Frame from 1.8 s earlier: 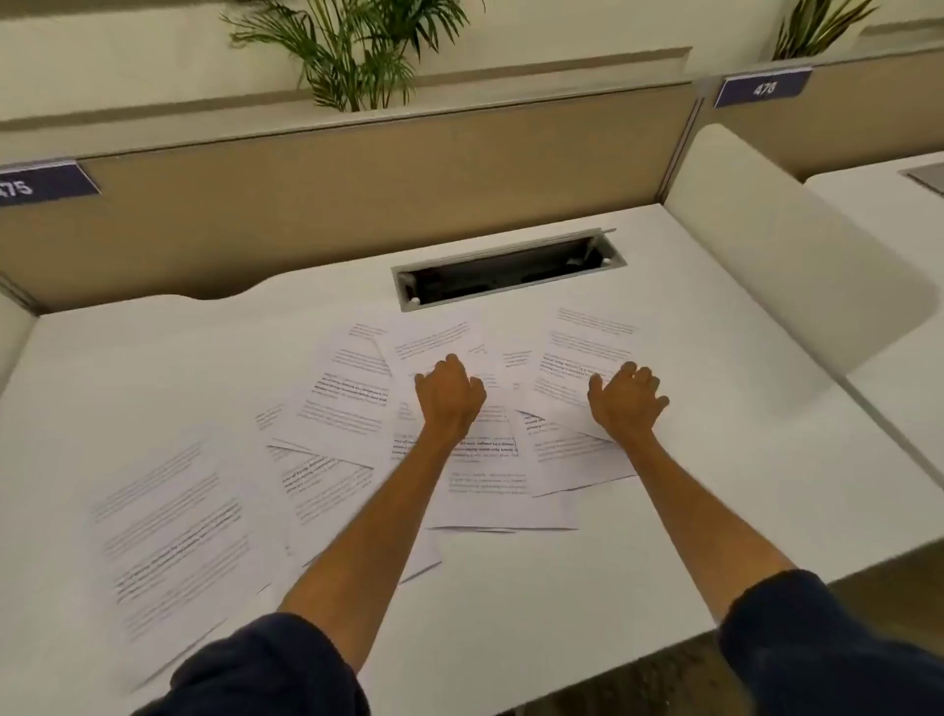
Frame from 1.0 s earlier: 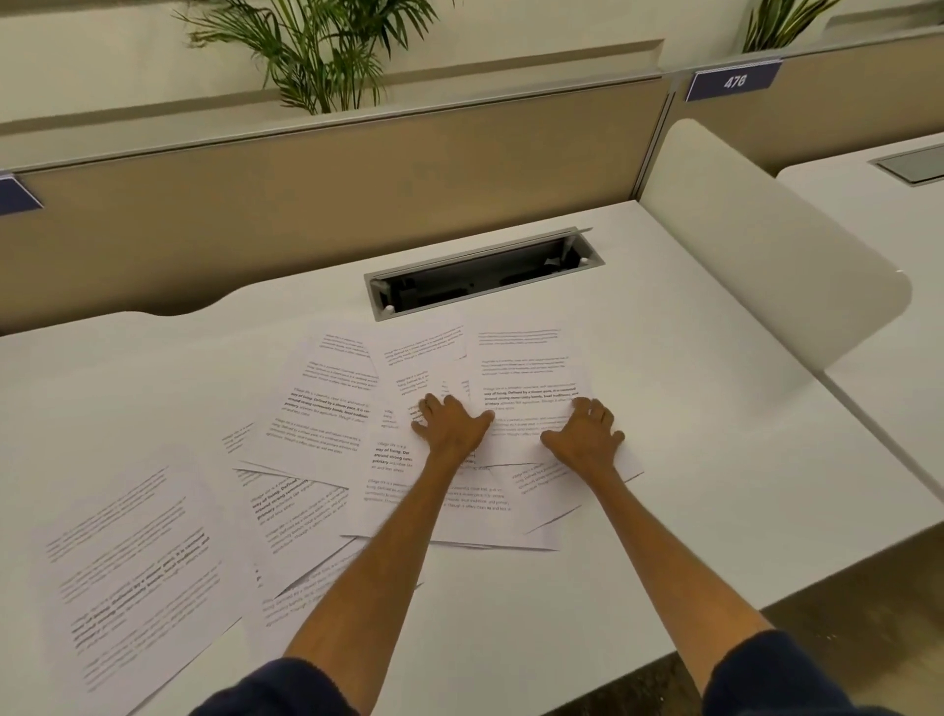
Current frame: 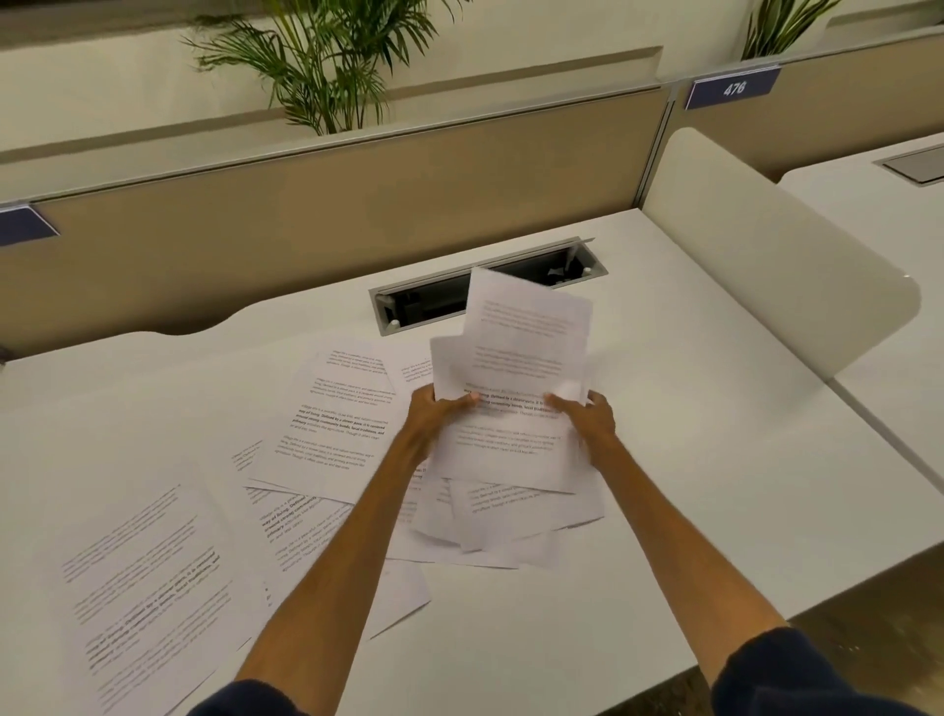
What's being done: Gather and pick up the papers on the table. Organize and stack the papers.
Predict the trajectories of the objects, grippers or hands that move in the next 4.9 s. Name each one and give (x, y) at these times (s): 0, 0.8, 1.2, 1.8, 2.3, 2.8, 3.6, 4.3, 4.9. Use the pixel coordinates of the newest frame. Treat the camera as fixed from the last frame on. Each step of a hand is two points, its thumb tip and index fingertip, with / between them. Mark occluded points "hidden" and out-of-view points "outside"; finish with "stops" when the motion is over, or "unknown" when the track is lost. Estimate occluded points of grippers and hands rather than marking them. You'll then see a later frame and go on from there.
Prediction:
stack of printed papers: (513, 399) (485, 369) (485, 369) (366, 446) (357, 465) (366, 468) (332, 471) (361, 418) (346, 412)
printed paper sheets: (450, 495) (450, 495) (450, 495) (452, 427) (448, 443) (432, 452) (339, 392) hidden hidden
left hand: (481, 399)/(472, 389) (456, 323)/(433, 300) (461, 379)/(446, 359) (342, 443)/(333, 425) (332, 461)/(323, 443) (337, 468)/(327, 448) (272, 424)/(323, 431) (320, 428)/(317, 410) (305, 402)/(287, 379)
right hand: (544, 397)/(577, 397) (508, 374)/(516, 352) (499, 387)/(513, 369) (481, 431)/(539, 396) (494, 455)/(546, 416) (474, 462)/(518, 430) (432, 377)/(468, 357) (395, 418)/(409, 404) (372, 421)/(378, 390)

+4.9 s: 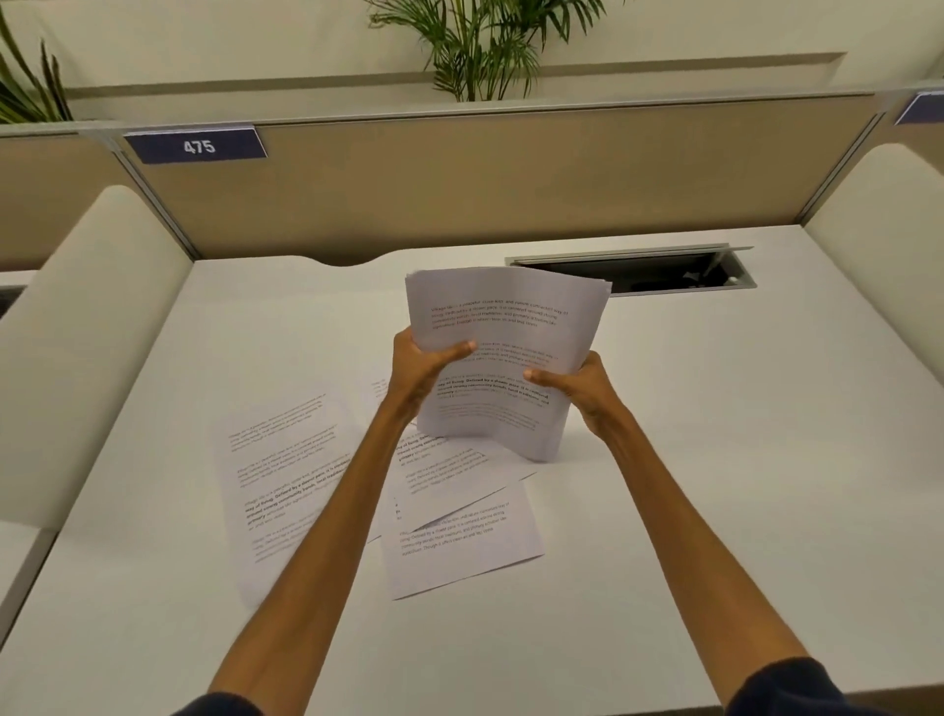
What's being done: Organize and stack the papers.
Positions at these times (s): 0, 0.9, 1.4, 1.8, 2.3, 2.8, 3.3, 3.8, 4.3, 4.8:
stack of printed papers: (499, 362) (358, 381) (323, 437) (330, 449) (361, 447) (381, 433) (366, 361) (366, 389) (343, 379) (314, 464)
printed paper sheets: hidden (469, 366) (436, 371) (431, 365) (399, 351) (350, 422) hidden hidden hidden hidden
printed paper sheets: (450, 480) (450, 480) (450, 480) (450, 480) (450, 480) (450, 480) (450, 480) (450, 480) (450, 480) (434, 454)
left hand: (474, 343)/(461, 319) (344, 387)/(324, 365) (297, 443)/(284, 424) (305, 455)/(293, 432) (317, 421)/(317, 428) (352, 431)/(340, 417) (318, 391)/(320, 364) (334, 388)/(319, 363) (320, 402)/(304, 387) (284, 464)/(272, 442)
right hand: (524, 376)/(530, 349) (485, 379)/(528, 382) (472, 401)/(519, 363) (473, 373)/(490, 370) (459, 346)/(464, 332) (422, 433)/(449, 391) (399, 375)/(400, 351) (389, 400)/(396, 369) (398, 390)/(407, 380) (446, 434)/(503, 407)

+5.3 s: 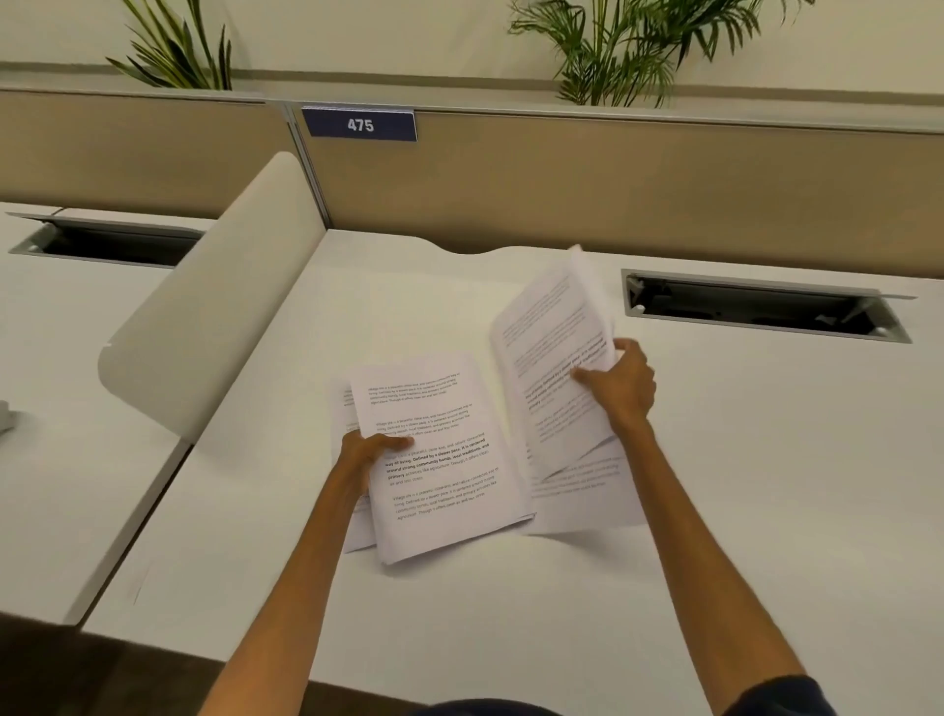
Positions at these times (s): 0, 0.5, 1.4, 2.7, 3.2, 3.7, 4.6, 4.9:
stack of printed papers: (438, 455) (431, 450) (484, 304) (381, 359) (389, 392) (439, 458) (478, 370) (482, 391)
printed paper sheets: (563, 387) (510, 394) hidden hidden hidden hidden hidden hidden
printed paper sheet: (358, 517) (358, 517) (358, 517) (409, 482) (499, 417) (556, 329) (478, 359) hidden
left hand: (413, 450)/(405, 428) (377, 385)/(427, 397) (422, 323)/(418, 299) (363, 367)/(347, 352) (368, 393)/(356, 374) (406, 427)/(399, 423) (438, 389)/(434, 362) (451, 366)/(440, 338)
right hand: (572, 369)/(611, 347) (539, 377)/(571, 369) (526, 344)/(533, 314) (430, 481)/(483, 421) (529, 437)/(557, 404) (580, 358)/(589, 354) (513, 387)/(520, 363) (513, 401)/(518, 369)

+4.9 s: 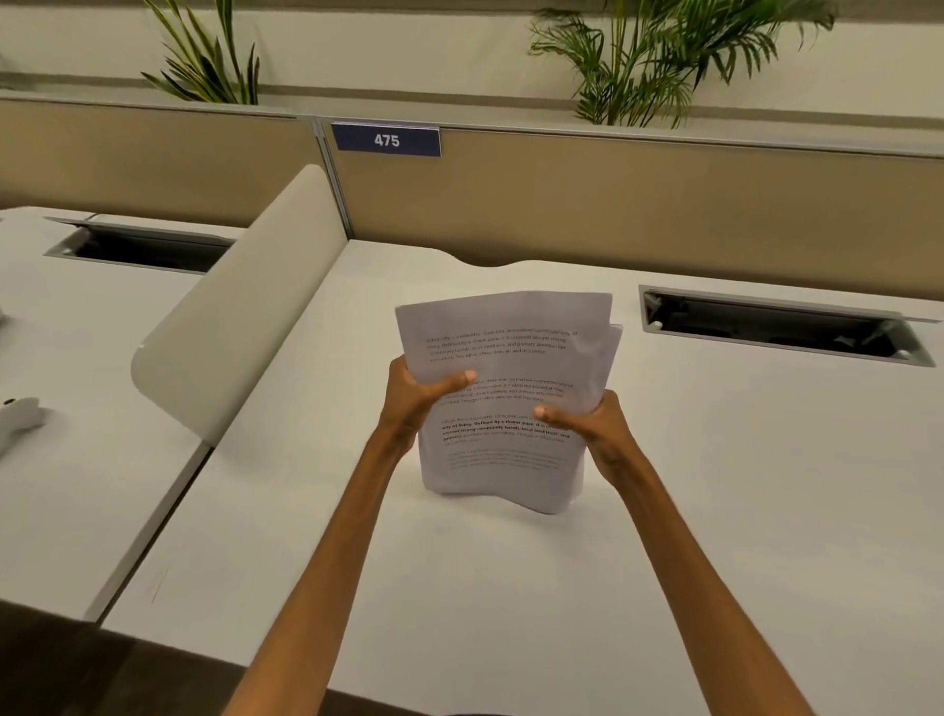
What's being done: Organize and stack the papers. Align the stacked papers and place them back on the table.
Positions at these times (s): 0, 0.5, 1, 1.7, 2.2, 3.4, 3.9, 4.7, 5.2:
stack of printed papers: (504, 402) (508, 401) (501, 365) (529, 419) (525, 407) (519, 394) (547, 401) (543, 384) (540, 396)
left hand: (475, 376)/(464, 348) (477, 397)/(467, 379) (462, 392)/(448, 360) (458, 402)/(453, 388) (447, 386)/(446, 369) (468, 412)/(459, 396) (461, 413)/(462, 386) (506, 401)/(494, 377) (504, 423)/(494, 399)
right hand: (535, 412)/(539, 381) (539, 454)/(547, 438) (568, 415)/(566, 392) (601, 406)/(604, 399) (596, 402)/(599, 397) (610, 408)/(609, 398) (574, 406)/(578, 389) (574, 400)/(585, 383) (561, 446)/(567, 428)

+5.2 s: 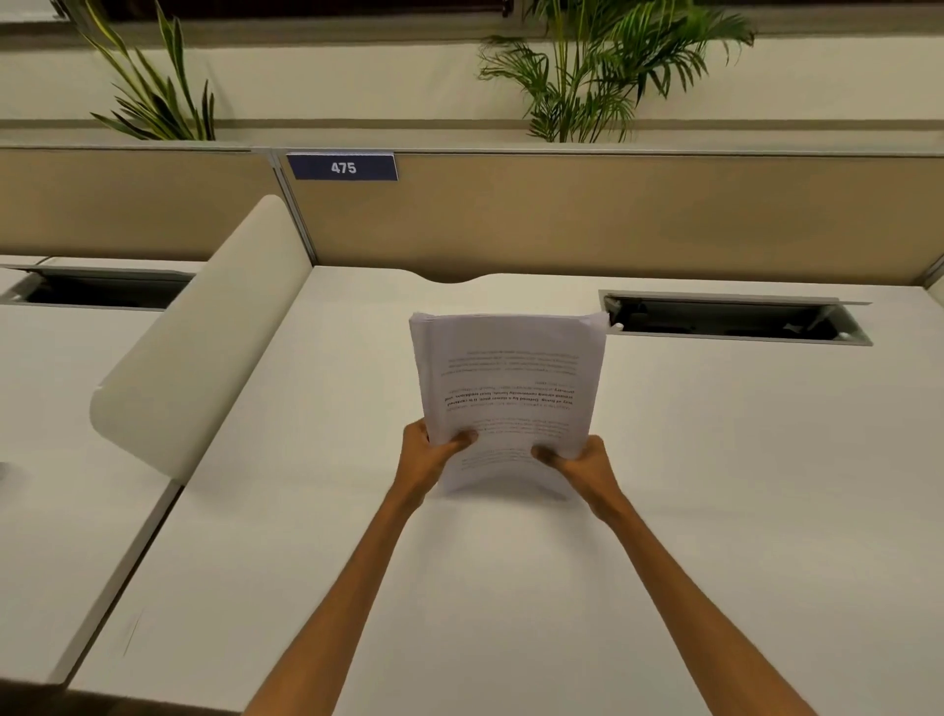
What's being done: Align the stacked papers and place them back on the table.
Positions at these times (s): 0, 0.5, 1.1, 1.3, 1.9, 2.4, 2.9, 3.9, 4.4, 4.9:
stack of printed papers: (509, 403) (484, 362) (500, 425) (499, 412) (492, 422) (494, 426) (477, 403) (477, 390) (491, 395) (483, 379)
left hand: (476, 433)/(464, 410) (483, 419)/(469, 392) (435, 418)/(429, 404) (437, 414)/(428, 397) (432, 420)/(424, 406) (437, 427)/(423, 401) (426, 430)/(414, 411) (434, 399)/(431, 386) (447, 419)/(439, 399) (442, 421)/(436, 405)
right hand: (533, 450)/(538, 432) (534, 418)/(540, 395) (560, 420)/(565, 398) (565, 408)/(571, 398) (552, 420)/(555, 416) (551, 434)/(565, 407) (572, 425)/(572, 416) (512, 406)/(514, 390) (512, 429)/(519, 411) (539, 394)/(536, 390)

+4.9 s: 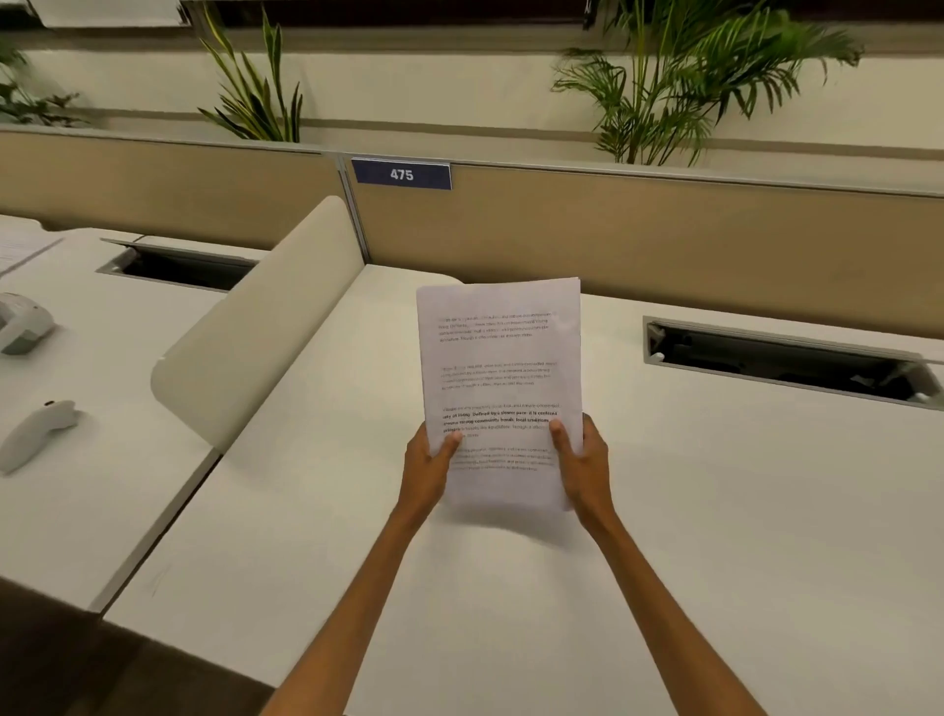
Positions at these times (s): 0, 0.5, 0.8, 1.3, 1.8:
stack of printed papers: (501, 396) (489, 395) (455, 371) (417, 334) (421, 330)
left hand: (456, 431)/(454, 414) (439, 423)/(429, 415) (389, 379)/(397, 384) (364, 334)/(374, 341) (368, 332)/(373, 341)
right hand: (555, 418)/(554, 413) (550, 414)/(540, 417) (508, 385)/(500, 395) (459, 348)/(453, 351) (456, 341)/(467, 340)

